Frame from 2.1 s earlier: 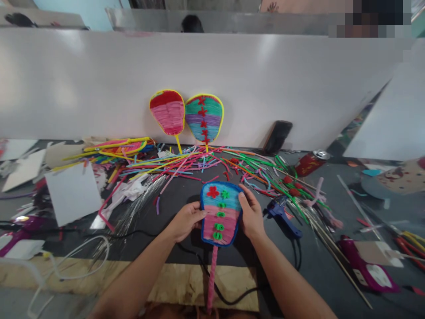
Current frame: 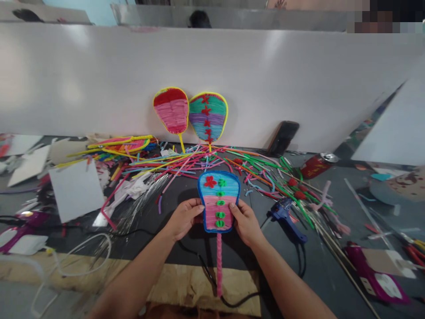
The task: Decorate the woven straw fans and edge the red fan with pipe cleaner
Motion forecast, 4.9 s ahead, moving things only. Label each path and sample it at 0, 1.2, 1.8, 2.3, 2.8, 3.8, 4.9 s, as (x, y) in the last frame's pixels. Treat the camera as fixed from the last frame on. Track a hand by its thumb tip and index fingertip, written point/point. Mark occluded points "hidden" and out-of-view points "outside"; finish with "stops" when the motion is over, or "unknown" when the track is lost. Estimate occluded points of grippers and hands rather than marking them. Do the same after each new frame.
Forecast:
blue-rimmed pink and blue fan: (218, 203) (216, 204) (210, 205) (208, 206) (207, 195) (204, 205) (203, 212)
yellow-rimmed red and pink fan: (171, 110) (171, 110) (171, 110) (171, 110) (171, 110) (171, 110) (142, 120)
yellow-rimmed teal and purple fan: (209, 117) (209, 117) (209, 117) (174, 134) (181, 139) (179, 117) (187, 115)
left hand: (206, 207)/(209, 204) (203, 200)/(206, 197) (200, 199)/(203, 196) (199, 202)/(202, 197) (203, 202)/(205, 199) (197, 200)/(201, 197) (198, 199)/(201, 198)
right hand: (230, 204)/(225, 198) (229, 205)/(224, 200) (236, 204)/(238, 189) (191, 138)/(190, 129) (185, 137)/(186, 135) (184, 132)/(188, 135) (172, 144)/(172, 144)

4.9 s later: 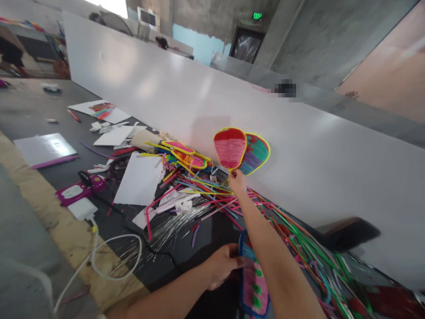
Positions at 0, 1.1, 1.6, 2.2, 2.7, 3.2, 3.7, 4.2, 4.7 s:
blue-rimmed pink and blue fan: (253, 279) (253, 281) (251, 284) (248, 283) (256, 270) (261, 273) (266, 282) (270, 279) (271, 254)
yellow-rimmed red and pink fan: (230, 148) (241, 142) (229, 137) (243, 145) stops
left hand: (253, 260)/(249, 256) (252, 260)/(248, 256) (252, 260)/(249, 255) (252, 262)/(249, 257) (254, 260)/(251, 253) (252, 260)/(250, 254) (266, 289)/(262, 267) (266, 285)/(255, 252) (263, 294)/(263, 264)
right hand: (229, 173)/(228, 172) (224, 163)/(223, 165) (219, 162)/(221, 165) (223, 162)/(222, 163) (234, 176)/(233, 176) (306, 275)/(296, 264) (287, 298)/(277, 282) (291, 296)/(283, 282) (304, 317)/(292, 282)

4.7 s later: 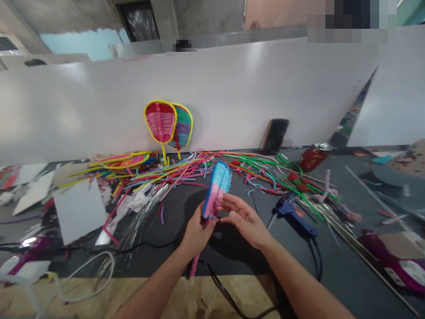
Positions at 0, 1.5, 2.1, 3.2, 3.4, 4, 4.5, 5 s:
blue-rimmed pink and blue fan: (216, 191) (226, 205) (231, 217) (195, 173) (203, 171) (202, 175) (203, 176) (220, 142)
left hand: (217, 220)/(212, 201) (221, 230)/(221, 217) (221, 240)/(224, 223) (196, 196)/(195, 178) (199, 192)/(201, 174) (184, 202)/(186, 194) (190, 198)/(189, 202) (204, 170)/(204, 175)
right hand: (231, 211)/(225, 197) (249, 190)/(249, 195) (246, 192)/(245, 194) (262, 202)/(264, 202) (263, 203)/(265, 202) (262, 203)/(268, 204) (252, 208)/(258, 208) (254, 207)/(256, 206)

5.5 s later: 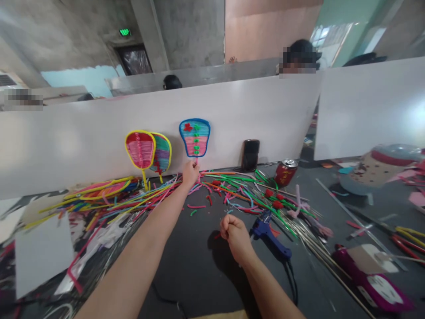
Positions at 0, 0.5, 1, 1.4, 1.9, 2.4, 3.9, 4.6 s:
blue hot glue gun: (268, 234) (268, 234) (268, 234) (268, 234) (268, 234) (268, 234) (288, 242) (245, 283)
right hand: (227, 232)/(226, 230) (226, 231)/(225, 230) (226, 231)/(224, 229) (226, 230)/(225, 229) (223, 233)/(223, 235) (207, 226)/(204, 227) (305, 263)/(303, 249) (271, 294)/(258, 280)

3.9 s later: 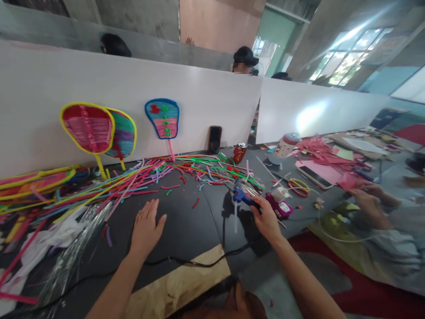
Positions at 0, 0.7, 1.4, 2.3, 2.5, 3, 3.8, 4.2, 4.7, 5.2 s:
blue hot glue gun: (243, 198) (219, 229) (239, 205) (234, 203) stops
bunch of multicolored pipe cleaners: (126, 182) (126, 182) (126, 182) (127, 193) (123, 194) (105, 224) (144, 233) (148, 233) (154, 229) (145, 228)
long green pipe cleaner: hidden (201, 209) (184, 217) (155, 221) (155, 221) (158, 226) (170, 222) (173, 212) (173, 218) (177, 201)
left hand: (163, 214)/(159, 200) (185, 210)/(199, 194) (173, 205)/(181, 203) (120, 197)/(124, 195) (119, 190)/(122, 184) (115, 201)/(120, 202) (150, 221)/(146, 221) (152, 219)/(151, 220) (162, 222)/(157, 222) (144, 214)/(146, 215)
right hand: (253, 205)/(251, 198) (236, 228)/(228, 223) (252, 211)/(247, 203) (217, 221)/(212, 216) (189, 227)/(181, 226) (157, 228)/(150, 234) (154, 189)/(156, 192) (157, 192)/(159, 197) (147, 208)/(153, 205) (164, 186)/(168, 187)

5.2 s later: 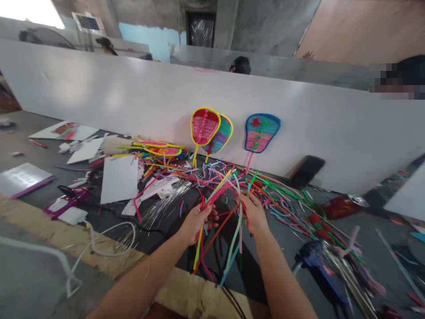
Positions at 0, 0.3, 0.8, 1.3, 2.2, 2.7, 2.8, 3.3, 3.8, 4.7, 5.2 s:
bunch of multicolored pipe cleaners: (207, 215) (207, 204) (212, 203) (215, 209) (212, 216) (222, 221) (218, 219) (217, 217) (218, 230) (184, 202) (184, 209)
long green pipe cleaner: (243, 213) (255, 210) (275, 211) (330, 197) (276, 207) (277, 198) (282, 204) (240, 205) (230, 209) (188, 207) (190, 213)
left hand: (213, 205)/(213, 207) (208, 200)/(208, 202) (210, 206)/(211, 209) (208, 215)/(210, 222) (214, 212)/(218, 219) (219, 221)/(224, 234) (217, 221)/(221, 234) (219, 214)/(222, 212) (229, 231)/(228, 228) (180, 184)/(185, 188) (186, 188)/(187, 191)
right hand: (239, 192)/(239, 194) (251, 187)/(255, 198) (289, 185)/(288, 191) (318, 188)/(318, 194) (273, 190)/(275, 178) (272, 183)/(269, 189) (292, 182)/(283, 187) (232, 196)/(234, 191) (228, 196)/(232, 184) (212, 229)/(211, 239) (247, 206)/(238, 198)

